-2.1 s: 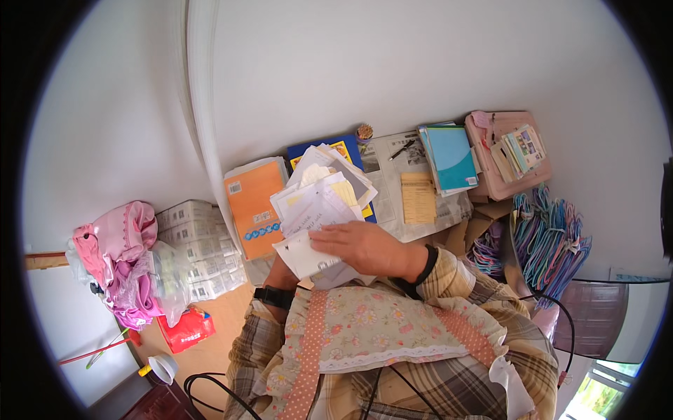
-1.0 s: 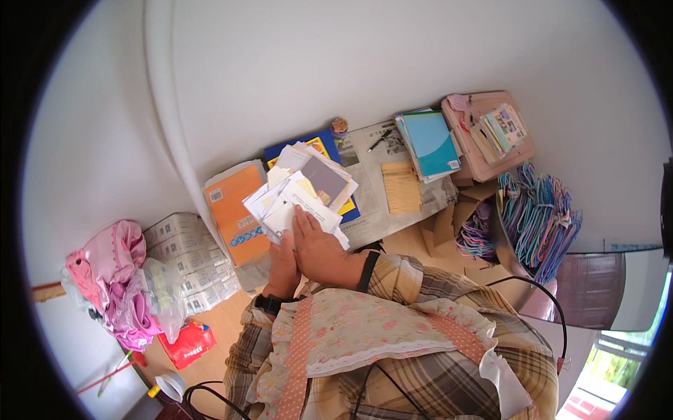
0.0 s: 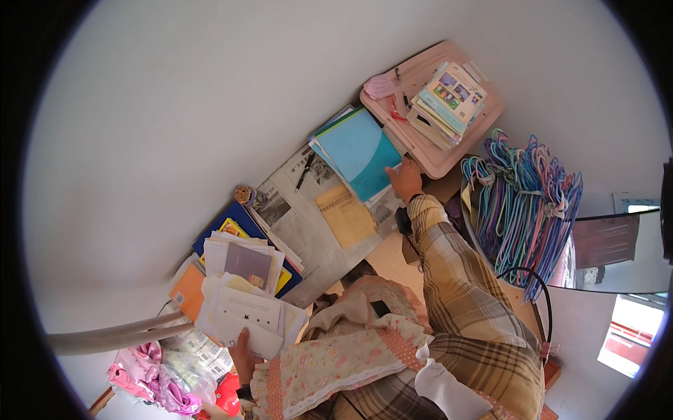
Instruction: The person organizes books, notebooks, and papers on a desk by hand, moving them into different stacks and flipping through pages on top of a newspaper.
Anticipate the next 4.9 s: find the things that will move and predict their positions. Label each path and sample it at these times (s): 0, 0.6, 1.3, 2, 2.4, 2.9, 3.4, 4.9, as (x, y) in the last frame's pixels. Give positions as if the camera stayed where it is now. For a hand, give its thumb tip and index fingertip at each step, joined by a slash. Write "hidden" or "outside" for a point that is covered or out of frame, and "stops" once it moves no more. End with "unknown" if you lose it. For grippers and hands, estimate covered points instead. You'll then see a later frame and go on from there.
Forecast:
stack of loose white papers: (250, 315) (259, 309) (255, 313) (238, 381) (253, 405) (267, 410) (260, 399) (248, 371)
teal notebook with cartoon front cover: (360, 153) (361, 155) (366, 138) (221, 289) (170, 304) (202, 303) (218, 301) (221, 296)
left hand: (245, 331)/(235, 319) (254, 320)/(246, 308) (252, 327)/(243, 315) (240, 392)/(229, 384) (258, 414)/(249, 407) (272, 419)/(267, 413) (264, 408)/(259, 401) (249, 382)/(244, 372)
right hand: (386, 172)/(404, 159) (381, 177)/(400, 163) (398, 152)/(394, 150) (262, 274)/(255, 270) (201, 319)/(183, 305) (218, 329)/(206, 315) (232, 302)/(225, 279) (247, 308)/(259, 314)

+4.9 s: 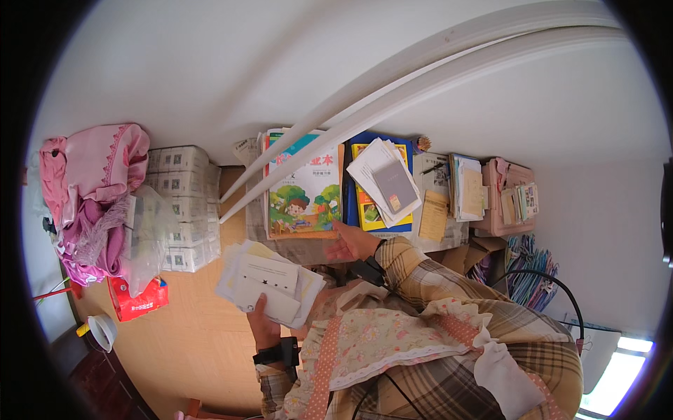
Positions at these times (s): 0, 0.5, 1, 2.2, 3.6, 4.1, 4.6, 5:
stack of loose white papers: (270, 282) (276, 277) (337, 251) (323, 249) (451, 210) (445, 213) (452, 205) (449, 192)
bunch of tan and white sheets: (469, 190) (469, 190) (469, 190) (469, 190) (469, 190) (470, 190) (479, 196) (490, 186)
left hand: (264, 296)/(257, 281) (269, 289)/(261, 274) (319, 265)/(320, 250) (317, 264)/(312, 249) (451, 217)/(445, 205) (445, 219)/(439, 209) (450, 208)/(445, 200) (449, 197)/(444, 193)
right hand: (333, 218)/(328, 233) (324, 218)/(318, 222) (324, 138)/(322, 128) (438, 206)/(440, 201) (461, 203)/(474, 200) (470, 201)/(475, 195) (479, 203)/(475, 196) (481, 208)/(486, 195)

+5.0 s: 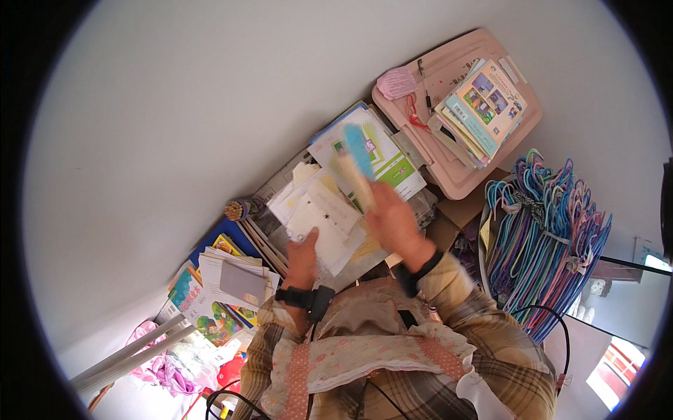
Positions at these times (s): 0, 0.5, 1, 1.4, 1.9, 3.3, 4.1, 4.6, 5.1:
stack of loose white papers: (319, 215) (313, 222) (309, 225) (287, 206) (314, 223) (260, 382) (261, 376) (263, 373) (258, 369)
light blue composition notebook: (360, 150) (342, 199) (339, 208) (330, 223) (391, 253) (193, 312) (213, 309) (211, 308) (203, 312)
left hand: (317, 229)/(315, 220) (315, 221)/(329, 215) (321, 227)/(322, 215) (309, 235)/(316, 219) (296, 251)/(300, 231) (273, 401)/(269, 388) (273, 397)/(270, 384) (273, 394)/(271, 380) (265, 392)/(264, 377)
right hand: (372, 211)/(368, 182) (336, 250)/(343, 214) (367, 201)/(377, 189) (356, 242)/(352, 223) (458, 254)/(458, 229) (191, 308)/(177, 296) (234, 305)/(226, 284) (241, 310)/(231, 284) (239, 319)/(228, 297)

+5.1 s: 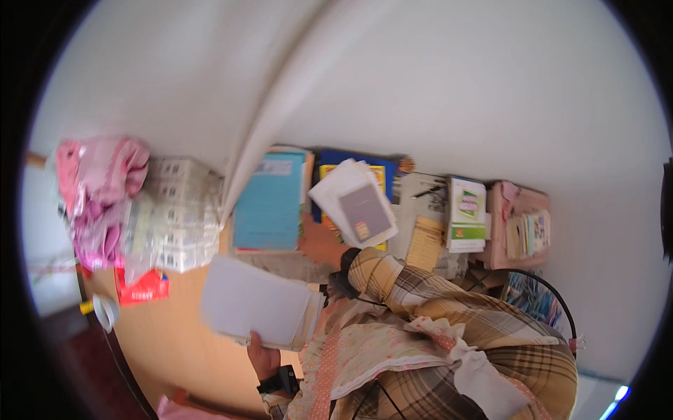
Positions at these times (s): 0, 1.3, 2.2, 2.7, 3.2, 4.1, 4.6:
stack of loose white papers: (260, 303) (402, 249) (400, 243) (379, 240) (280, 299) (197, 320) (190, 309)
white and green reading workbook with purple title: (467, 215) (467, 215) (469, 211) (492, 215) (365, 203) (271, 200) (270, 203)
left hand: (253, 334)/(252, 316) (391, 270)/(382, 254) (390, 261)/(376, 244) (363, 266)/(359, 252) (276, 335)/(266, 314) (193, 349)/(193, 331) (186, 339)/(186, 322)
right hand: (302, 238)/(307, 212) (452, 233)/(472, 229) (449, 236)/(454, 228) (497, 243)/(486, 233) (380, 215)/(365, 208) (309, 231)/(318, 213) (301, 222)/(310, 216)

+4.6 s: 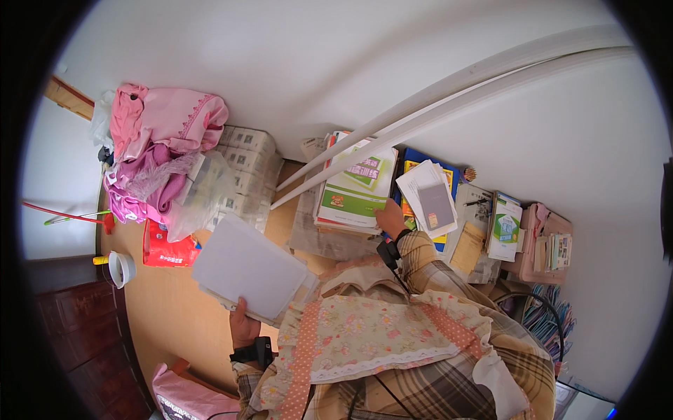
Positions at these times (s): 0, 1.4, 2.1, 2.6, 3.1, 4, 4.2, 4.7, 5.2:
stack of loose white papers: (251, 270) (431, 200) (462, 217) (458, 214) (431, 220) (303, 262) (289, 278) (279, 300) (281, 292)
white and green reading workbook with purple title: (356, 184) hidden (444, 185) (444, 185) (444, 185) (444, 185) (444, 185) (444, 185) hidden
white and green English listening workbook with blue title: (506, 228) (506, 228) (493, 229) (511, 226) (510, 225) (442, 191) (415, 176) (390, 189) (365, 184)
left hand: (241, 299)/(240, 283) (420, 206)/(413, 198) (463, 224)/(450, 212) (456, 223)/(445, 210) (422, 240)/(412, 221) (289, 294)/(284, 275) (279, 311)/(273, 292) (272, 331)/(270, 315) unknown
right hand: (374, 208)/(382, 204) (598, 321)/(603, 306) (489, 250)/(483, 254) (506, 249)/(502, 248) (505, 241)/(503, 236) (462, 209)/(450, 194) (430, 196)/(425, 181) (398, 213)/(395, 200) (343, 218)/(332, 225)

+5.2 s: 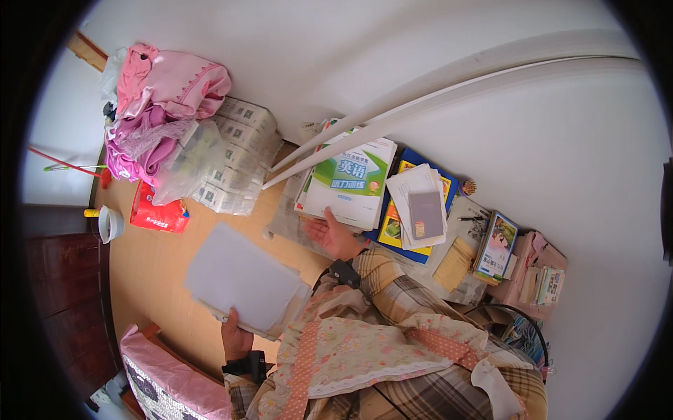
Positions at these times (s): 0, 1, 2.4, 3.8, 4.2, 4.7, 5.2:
stack of loose white papers: (248, 276) (257, 261) (391, 229) (369, 238) (331, 238) (272, 255) (234, 280)
white and green English listening workbook with blue title: (348, 178) (361, 160) stops
blue-bordered workbook with landscape picture: (497, 246) (497, 246) (497, 246) (489, 247) (505, 246) (477, 195) (347, 188)
right hand: (325, 211)/(313, 216) (354, 214)/(370, 206) (477, 268)/(473, 271) (479, 276)/(484, 282) (496, 268)/(495, 264) (496, 240)/(488, 223) (326, 225)/(335, 199)

